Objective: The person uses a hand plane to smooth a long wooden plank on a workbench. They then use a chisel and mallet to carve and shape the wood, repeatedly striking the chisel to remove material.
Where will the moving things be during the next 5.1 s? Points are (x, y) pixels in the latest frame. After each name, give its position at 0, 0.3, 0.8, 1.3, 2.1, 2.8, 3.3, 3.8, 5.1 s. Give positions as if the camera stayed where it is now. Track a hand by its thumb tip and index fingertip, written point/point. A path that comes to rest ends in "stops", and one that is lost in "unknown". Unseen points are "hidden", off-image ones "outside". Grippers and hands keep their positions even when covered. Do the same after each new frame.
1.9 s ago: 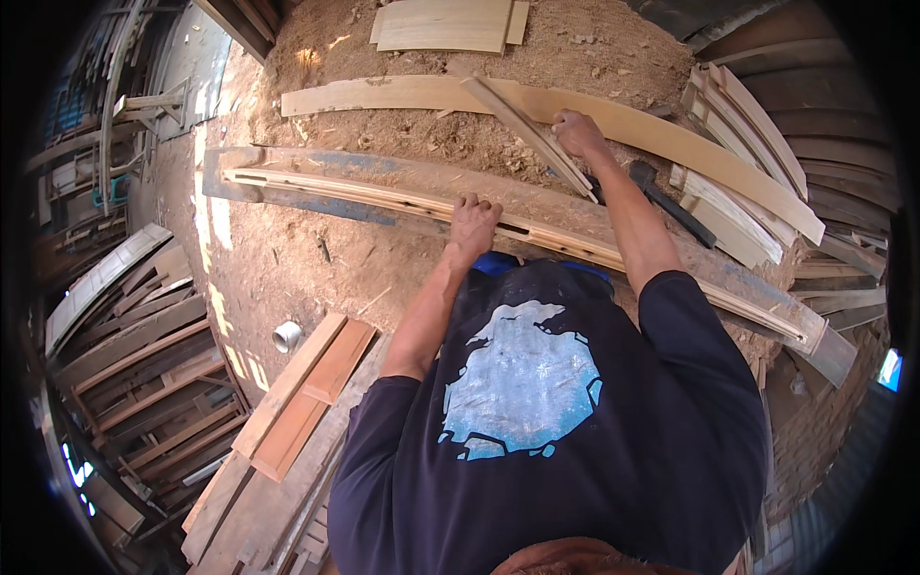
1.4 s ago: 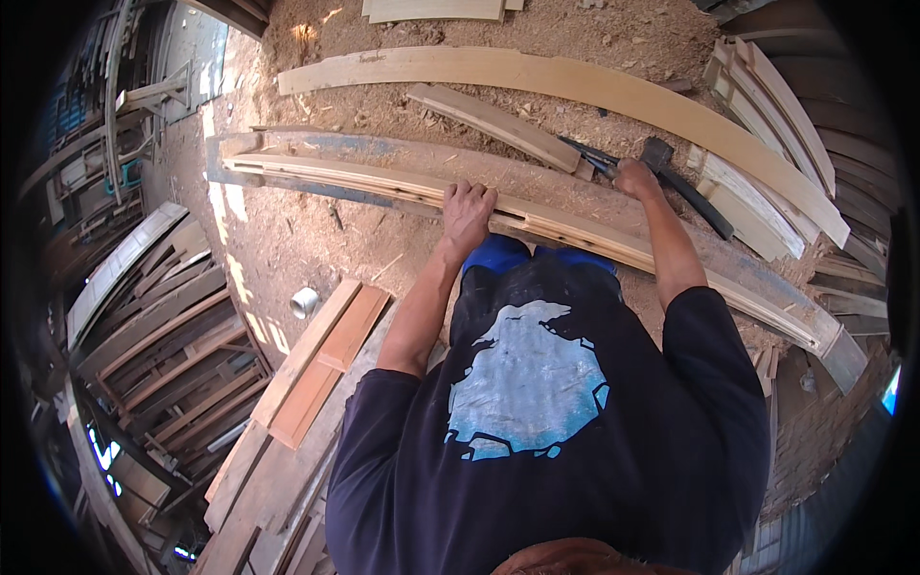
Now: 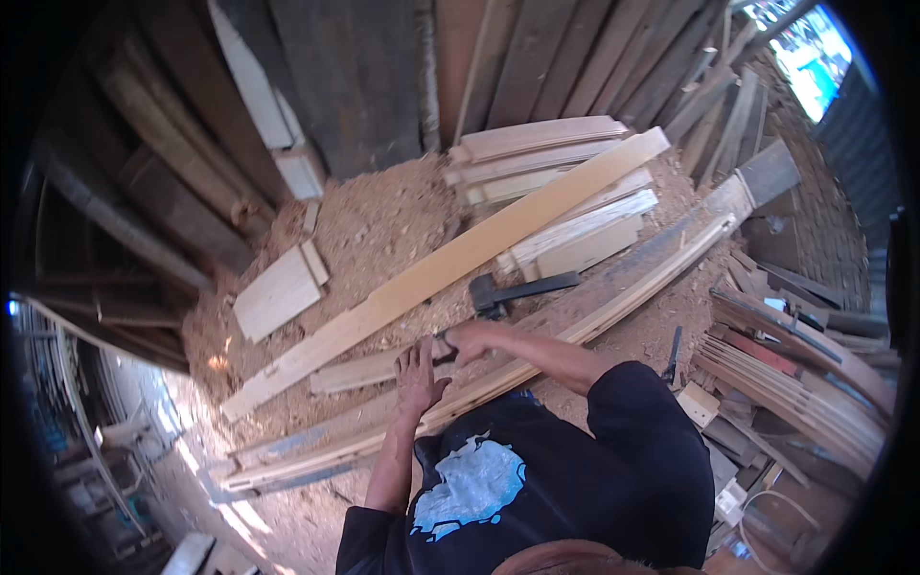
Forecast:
wooden-handled chisel: (440, 346) (448, 354) (394, 408) (395, 383) (423, 450) (424, 437) (422, 431) (410, 432) (409, 429)
black square-headed mallet: (506, 293) (505, 287) (501, 293) (497, 293) (548, 553) outside (546, 570) (533, 549) (454, 438)
left hand: (445, 388)/(425, 344) (444, 366)/(437, 349) (398, 420)/(384, 417) (406, 391)/(392, 388) (458, 437)/(448, 417) (461, 422)/(450, 404) (456, 418)/(447, 409) (447, 419)/(437, 409) (442, 422)/(434, 404)
right hand: (465, 353)/(465, 340) (532, 288)/(547, 270) (554, 304)/(558, 288) (516, 329)/(527, 319) (471, 543)/(487, 536) (475, 564)/(492, 558) (476, 552)/(491, 545) (464, 537)/(477, 532) (458, 476)/(468, 455)

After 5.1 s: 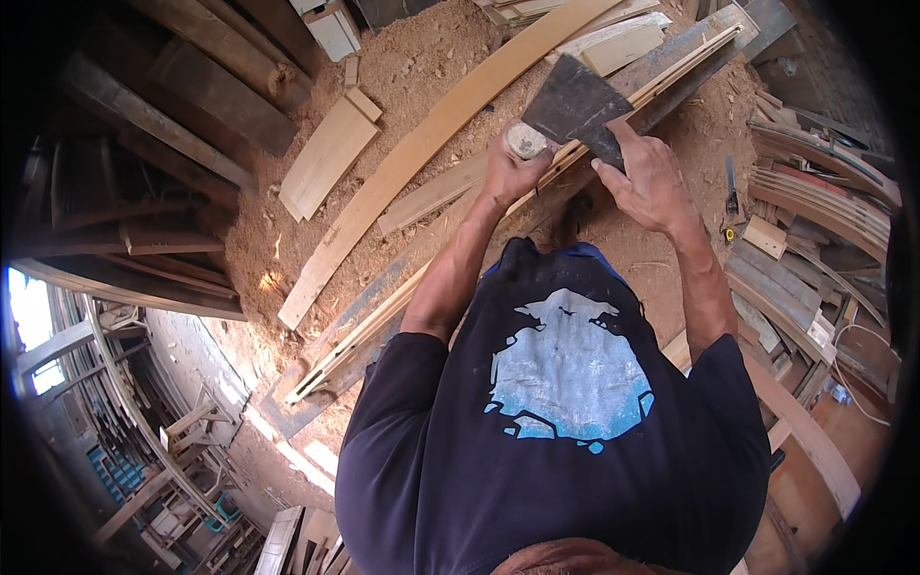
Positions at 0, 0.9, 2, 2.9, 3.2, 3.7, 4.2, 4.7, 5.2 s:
wooden-handled chisel: (525, 142) (514, 146) (516, 148) (513, 146) (518, 146) (571, 188) (626, 243) (600, 232) (598, 162)
black square-headed mallet: (582, 115) (577, 121) (577, 116) (571, 135) (576, 138) (631, 150) (630, 160) (590, 146) (504, 102)
left hand: (555, 150)/(541, 132) (545, 156)/(532, 141) (547, 157)/(534, 138) (546, 154)/(535, 137) (555, 154)/(543, 138) (586, 206)/(597, 175) (580, 251)/(589, 196) (510, 242)/(509, 211) (595, 170)/(589, 133)
right hand: (604, 161)/(606, 122) (597, 172)/(596, 136) (599, 172)/(599, 129) (603, 185)/(605, 147) (600, 194)/(605, 164) (616, 193)/(612, 183) (620, 205)/(615, 198) (584, 196)/(583, 190) (549, 143)/(537, 141)

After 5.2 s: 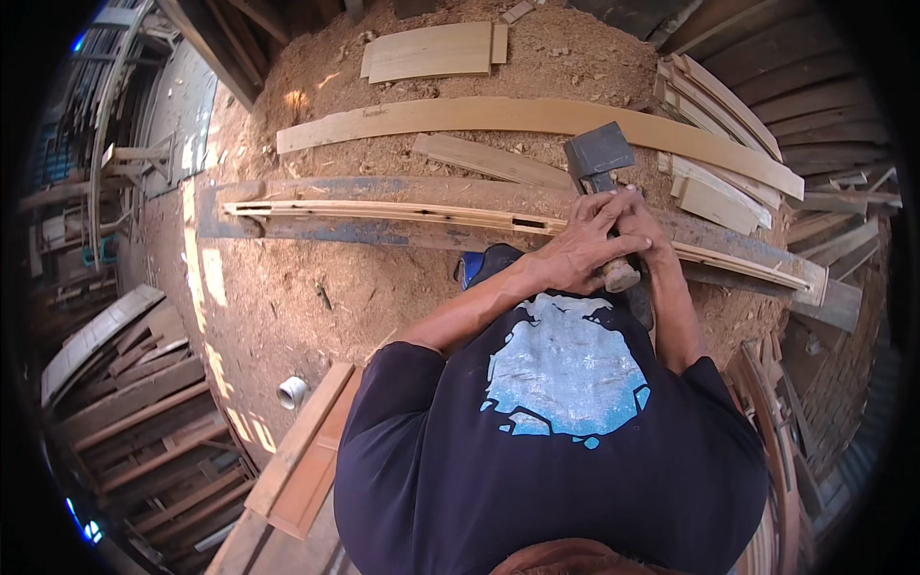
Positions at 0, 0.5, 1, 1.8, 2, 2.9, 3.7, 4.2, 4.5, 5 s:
long grooved plank with mortises: (528, 223) (528, 223) (528, 223) (528, 223) (528, 223) (528, 223) (557, 231) (505, 227) (505, 227) (389, 218)
wooden-handled chisel: (615, 267) (448, 211) (450, 217) (482, 222) (481, 220) (499, 201) (534, 211) (558, 218) (495, 167) (450, 145)
black square-headed mallet: (599, 158) (604, 98) (648, 81) (511, 167) (495, 179) (524, 133) (596, 179) (616, 177) stops
left hand: (607, 270)/(632, 245) (490, 186)/(478, 196) (480, 194)/(475, 202) (511, 189)/(494, 182) (508, 191)/(491, 183) (532, 209)/(519, 195) (559, 259)/(554, 219) (569, 243)/(579, 209) (452, 313)/(430, 289) (430, 333)/(410, 315)
right hand: (598, 218)/(591, 206) (611, 173)/(587, 140) (625, 149)/(600, 122) (542, 180)/(528, 164) (541, 175)/(520, 164) (560, 164)/(541, 143) (609, 191)/(609, 178) (530, 203)/(524, 211) (502, 177)/(491, 169) (417, 214)/(413, 180)

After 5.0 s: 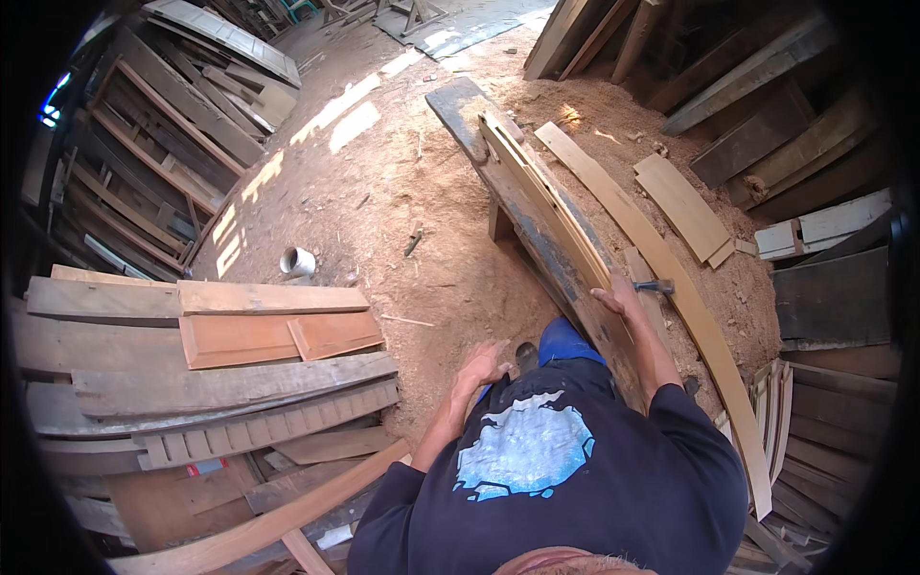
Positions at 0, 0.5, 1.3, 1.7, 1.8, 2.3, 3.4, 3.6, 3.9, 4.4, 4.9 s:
long grooved plank with mortises: (599, 277) (573, 232) (575, 230) (609, 235) (613, 247) (609, 254) (589, 248) stops
wide wooden board with tenons: (684, 210) (684, 210) (684, 210) (684, 210) (684, 210) (684, 210) (667, 159) (662, 124) (672, 126) (616, 86) (580, 100)
left hand: (509, 366)/(507, 340) (502, 247)/(501, 213) (497, 163)/(498, 159) (543, 183)/(548, 162) (551, 197)/(556, 176) (542, 204)/(546, 197) (606, 140)/(624, 121) (593, 106)/(609, 90) (549, 81)/(569, 73) (505, 51)/(512, 53) (505, 79)/(514, 79)
right hand: (595, 291)/(611, 269) (571, 256)/(583, 243) (565, 266)/(577, 257) (585, 233)/(586, 235) (621, 222)/(619, 226) (679, 246)/(669, 251) (665, 125)/(669, 130) (679, 117)/(699, 133) (642, 106)/(658, 107) (554, 36)/(569, 35) (538, 55)/(546, 55)

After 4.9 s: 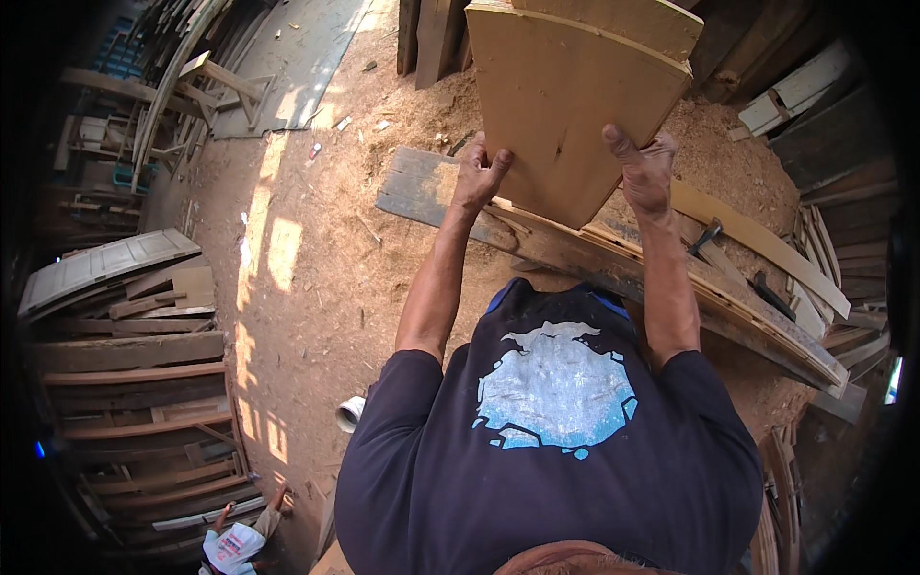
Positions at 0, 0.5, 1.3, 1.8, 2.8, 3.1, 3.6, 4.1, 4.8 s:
wide wooden board with tenons: (572, 108) (550, 118) (550, 154) (539, 164) (557, 176) (535, 177) (503, 171) (480, 196) (495, 180)
left hand: (511, 151)/(507, 137) (504, 162)/(501, 146) (499, 206)/(501, 192) (493, 210)/(496, 196) (519, 228)/(540, 225) (520, 225)/(543, 221) (429, 159)/(432, 137) (424, 173)/(418, 154) (437, 156)/(441, 134)
right hand: (607, 131)/(607, 119) (588, 143)/(591, 131) (570, 240)/(571, 223) (565, 237)/(572, 220) (594, 222)/(595, 186) (590, 229)/(586, 194) (559, 242)/(564, 227) (569, 231)/(562, 224) (564, 245)/(564, 228)

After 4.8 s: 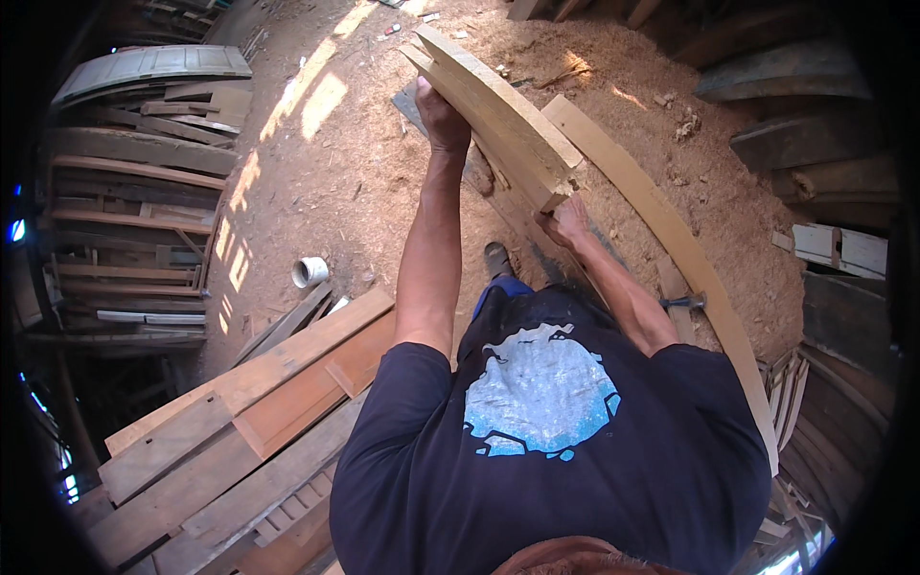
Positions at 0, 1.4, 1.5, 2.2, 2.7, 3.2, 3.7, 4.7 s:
long grooved plank with mortises: (589, 273) (589, 273) (589, 273) (589, 273) (589, 273) (594, 270) (594, 296) (624, 341)
wide wooden board with tenons: (496, 126) (501, 130) (507, 135) (548, 118) (550, 120) (633, 98) (653, 217) (712, 265)
left hand: (421, 80)/(448, 63) (421, 125)/(437, 109) (464, 158)/(487, 148) (450, 128)/(452, 116) (452, 62)/(478, 67) (495, 155)/(477, 156) (561, 241)/(547, 241) (556, 234)/(550, 241)
right hand: (539, 219)/(549, 204) (518, 167)/(511, 170) (516, 167)/(509, 173) (549, 168)/(548, 160) (544, 210)/(552, 184) (660, 159)/(671, 135) (657, 232)/(662, 213) (720, 280)/(732, 268)

